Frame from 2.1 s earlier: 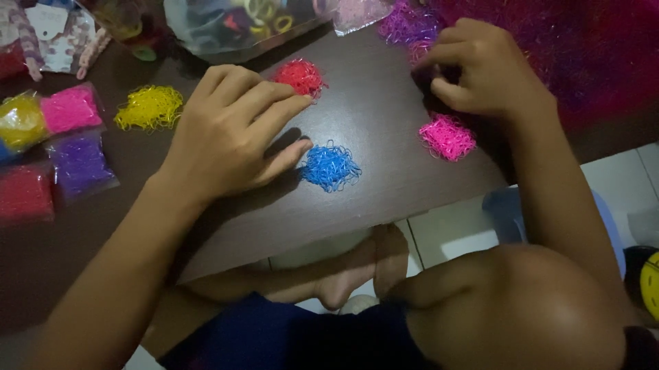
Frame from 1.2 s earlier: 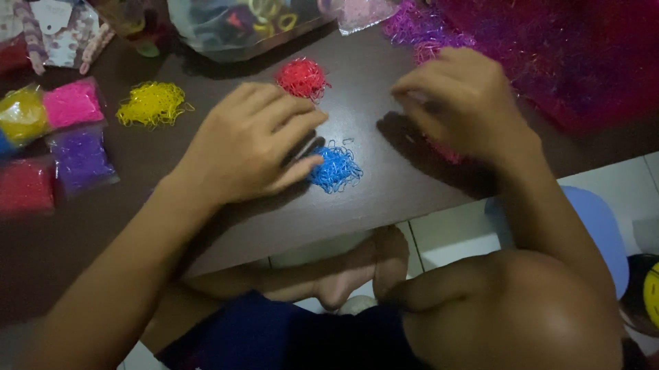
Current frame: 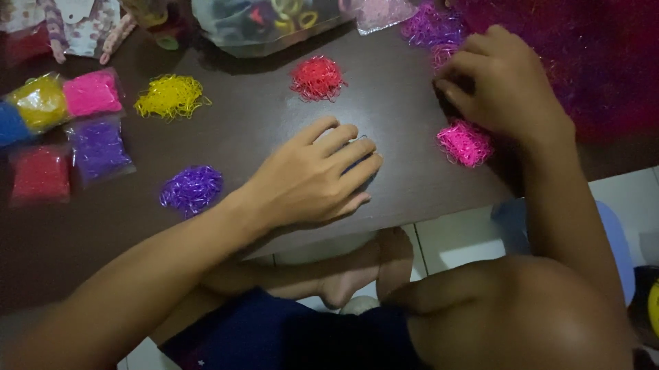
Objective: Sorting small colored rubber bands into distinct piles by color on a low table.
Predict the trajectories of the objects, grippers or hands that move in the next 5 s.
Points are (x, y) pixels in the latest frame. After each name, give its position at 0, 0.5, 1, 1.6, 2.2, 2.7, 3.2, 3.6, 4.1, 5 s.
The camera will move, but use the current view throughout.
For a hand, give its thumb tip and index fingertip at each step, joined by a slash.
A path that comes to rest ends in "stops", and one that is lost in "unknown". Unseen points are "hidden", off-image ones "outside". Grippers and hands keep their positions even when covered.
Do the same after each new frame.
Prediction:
small purple rubber band: hidden hidden (365, 152) (201, 177) hidden hidden hidden hidden hidden hidden
left hand: (365, 190)/(375, 154) (367, 187)/(373, 154) (355, 144)/(357, 140) (193, 182)/(191, 175) (181, 187)/(164, 173) (136, 220)/(140, 184) (149, 197)/(133, 161) (150, 197)/(129, 173) (143, 196)/(120, 173) (145, 187)/(118, 165)
right hand: (449, 84)/(448, 74) (446, 87)/(451, 75) (373, 151)/(373, 149) (486, 43)/(488, 21) (542, 53)/(509, 26) (514, 60)/(510, 33) (568, 33)/(561, 6) (555, 74)/(546, 61) (528, 87)/(541, 75) (511, 69)/(511, 60)

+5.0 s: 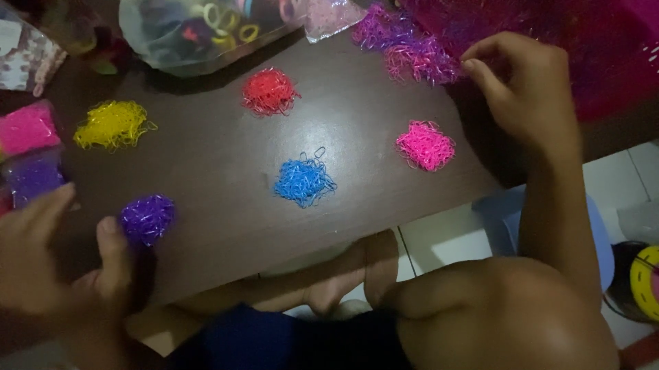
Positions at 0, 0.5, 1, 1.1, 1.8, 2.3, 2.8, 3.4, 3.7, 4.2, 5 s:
small yellow rubber band: hidden hidden (357, 73) (350, 92) (297, 115) hidden hidden hidden hidden hidden hidden
left hand: (98, 213)/(63, 193) (288, 147)/(296, 122) (309, 136)/(309, 108) (318, 139)/(311, 108) (280, 114)/(275, 107) (87, 113)/(67, 105) (172, 39)/(155, 39) (330, 194)/(330, 173) stops
right hand: (471, 63)/(470, 54) (442, 73)/(435, 59) (365, 79)/(360, 71) (357, 93)/(353, 85) (330, 126)/(321, 111) (401, 40)/(400, 23) (325, 153)/(312, 139) (423, 55)/(417, 43) (420, 78)/(408, 59) (413, 75)/(410, 63) (421, 46)/(422, 40)

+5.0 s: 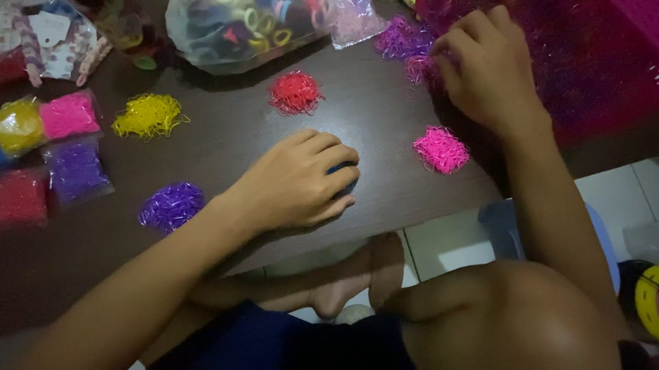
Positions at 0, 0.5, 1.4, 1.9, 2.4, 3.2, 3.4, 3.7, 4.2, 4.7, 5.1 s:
small red rubber band: hidden hidden hidden hidden hidden (386, 129) (368, 121) (362, 121) hidden hidden hidden
left hand: (350, 195)/(350, 174) (350, 195)/(350, 174) (351, 196)/(351, 174) (350, 197)/(350, 176) (351, 197)/(350, 177) (358, 168)/(358, 122) (360, 167)/(363, 125) (358, 162)/(359, 119) (330, 129)/(316, 90) (318, 123)/(296, 95) (347, 179)/(344, 129)
right hand: (439, 58)/(439, 52) (455, 81)/(443, 69) (449, 65)/(452, 59) (438, 84)/(436, 71) (435, 73)/(439, 65) (391, 111)/(394, 112) (373, 112)/(376, 112) (371, 113)/(370, 111) (412, 61)/(408, 64) (409, 91)/(410, 84) (438, 106)/(436, 104)

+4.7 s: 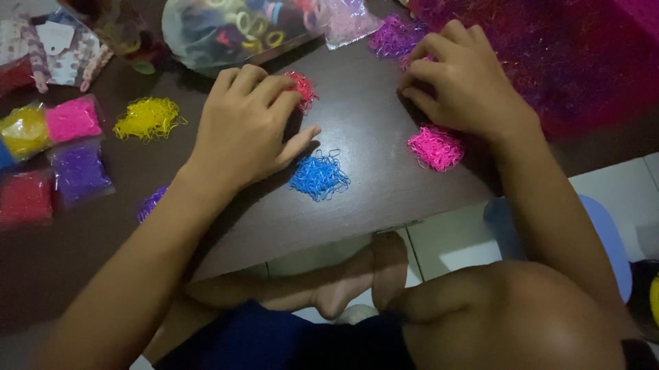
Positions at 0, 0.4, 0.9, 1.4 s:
left hand: (315, 122)/(294, 93) (343, 177)/(341, 127) (340, 186)/(347, 169) (342, 191)/(348, 168)
right hand: (408, 89)/(409, 81) (436, 103)/(435, 102) (455, 75)/(440, 65) (442, 78)/(444, 65)

